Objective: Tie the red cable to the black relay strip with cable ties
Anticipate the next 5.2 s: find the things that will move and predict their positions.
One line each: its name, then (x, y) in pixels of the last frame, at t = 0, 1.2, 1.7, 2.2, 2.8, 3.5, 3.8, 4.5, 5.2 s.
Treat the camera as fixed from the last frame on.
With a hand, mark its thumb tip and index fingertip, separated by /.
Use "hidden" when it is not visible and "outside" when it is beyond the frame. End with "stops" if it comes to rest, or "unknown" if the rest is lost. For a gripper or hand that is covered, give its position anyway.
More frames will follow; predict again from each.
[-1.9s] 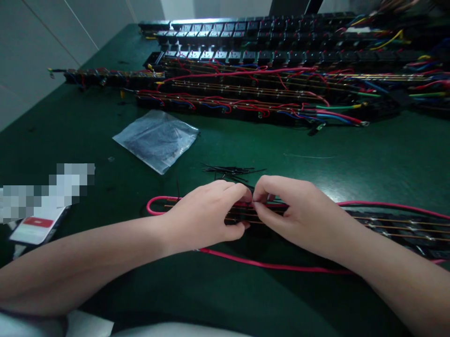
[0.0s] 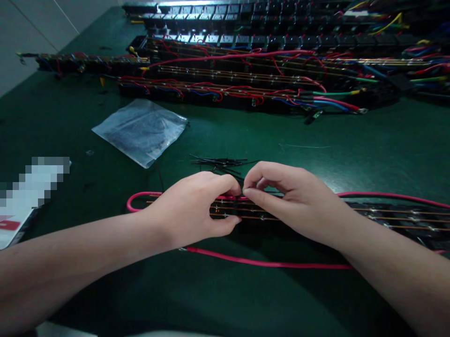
black relay strip with copper rails: (288, 215) (306, 216) (293, 216) stops
red cable: (288, 196) (304, 199) (291, 199) stops
left hand: (233, 213)/(236, 198) (240, 188)/(243, 193) (240, 186)/(240, 189) (241, 186)/(240, 188) (239, 185)/(239, 187) (239, 184)/(238, 186) (238, 182)/(238, 184) (240, 182)/(239, 183) (242, 178)/(241, 179)
right hand: (247, 188)/(247, 196) (248, 183)/(247, 185) (251, 180)/(251, 191) (251, 183)/(251, 194) (248, 184)/(247, 194) (248, 186)/(247, 196) (249, 187)/(248, 197) (249, 191)/(248, 202) (246, 201)/(244, 202)

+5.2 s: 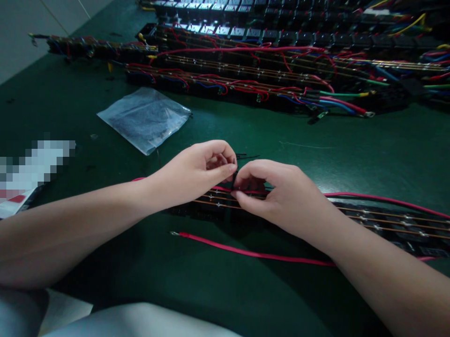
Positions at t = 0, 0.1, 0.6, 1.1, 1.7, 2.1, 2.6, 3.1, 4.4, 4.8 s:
black cable tie: (234, 177) (234, 177) (234, 180) (233, 179) (233, 177) (232, 171) (217, 166) stops
left hand: (238, 168)/(237, 170) (238, 169)/(237, 170) (238, 172)/(236, 174) (234, 171)/(234, 175) (234, 170)/(234, 175) (235, 153)/(233, 156) (218, 215)/(234, 202) (225, 212)/(227, 204) (222, 204)/(239, 187) (227, 207)/(241, 187)
right hand: (241, 191)/(238, 192) (240, 191)/(239, 192) (250, 187)/(237, 190) (248, 184)/(235, 190) (247, 184)/(236, 192) (249, 183)/(238, 192) (247, 183)/(237, 192) (255, 179)/(243, 192) (260, 187)/(264, 196) (243, 179)/(243, 172)

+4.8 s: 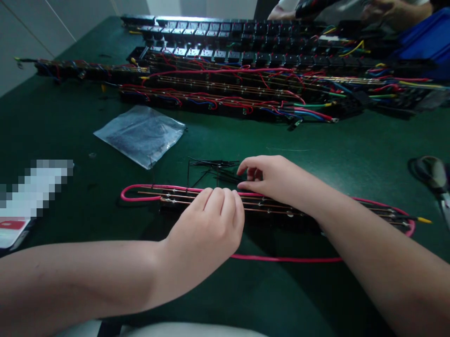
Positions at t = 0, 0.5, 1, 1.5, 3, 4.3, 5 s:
red cable: (274, 197) (273, 195) (270, 188) stops
black cable tie: hidden hidden hidden hidden (245, 182) (249, 169) (249, 170)
left hand: (229, 210)/(239, 192) (230, 209)/(239, 193) (247, 209)/(238, 191) (245, 203)/(234, 193) stops
right hand: (239, 184)/(238, 178) (256, 183)/(256, 187) (256, 178)/(248, 178) (251, 176)/(243, 178) (252, 180)/(241, 183) (252, 163)/(245, 161) (248, 166)/(244, 164)

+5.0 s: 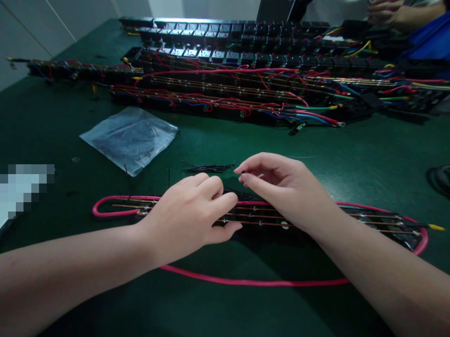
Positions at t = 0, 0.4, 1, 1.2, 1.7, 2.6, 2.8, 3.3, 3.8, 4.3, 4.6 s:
black cable tie: (241, 181) (244, 177) (242, 177) (240, 182) (240, 182) (246, 181) (247, 178) (249, 174) (253, 175) stops
right hand: (240, 176)/(235, 173) (243, 173)/(238, 170) (242, 168)/(240, 167) (243, 167)/(241, 165) (243, 170)/(243, 169) (247, 166)/(245, 166) (251, 165)/(248, 165) (252, 162)/(250, 161) (254, 160)/(253, 158) (252, 161)/(249, 161) (250, 162)/(249, 160)

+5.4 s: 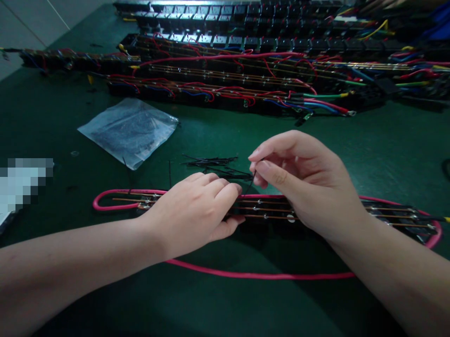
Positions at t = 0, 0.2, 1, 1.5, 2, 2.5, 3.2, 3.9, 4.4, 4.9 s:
black cable tie: (252, 181) (252, 181) (250, 188) (252, 187) (249, 193) (247, 195) (246, 215) (245, 220) (246, 217) (251, 209)
right hand: (254, 164)/(252, 160) (252, 165)/(249, 161) (249, 176)/(246, 172) (254, 170)/(252, 165) (248, 184)/(244, 185) (243, 196)/(245, 195) (255, 214)/(263, 223) (250, 218)/(258, 229) (257, 218)/(263, 225) (261, 211)/(266, 221)

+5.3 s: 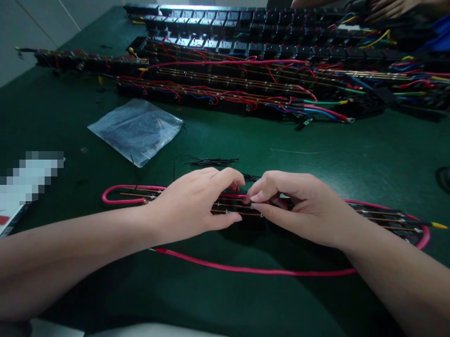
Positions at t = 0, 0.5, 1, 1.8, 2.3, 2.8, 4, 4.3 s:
black cable tie: (250, 201) (249, 191) stops
left hand: (236, 211)/(239, 189) (236, 212)/(245, 181) (234, 211)/(241, 188) (236, 211)/(243, 191) (236, 211)/(244, 190) (235, 211)/(245, 189) (236, 211)/(249, 184) (237, 212)/(248, 184)
right hand: (255, 203)/(256, 208) (255, 192)/(252, 189) (255, 192)/(253, 190) (257, 191)/(253, 190) (255, 191)/(254, 190) (255, 190)/(252, 190) (253, 193)/(246, 191) (254, 193)/(246, 192)

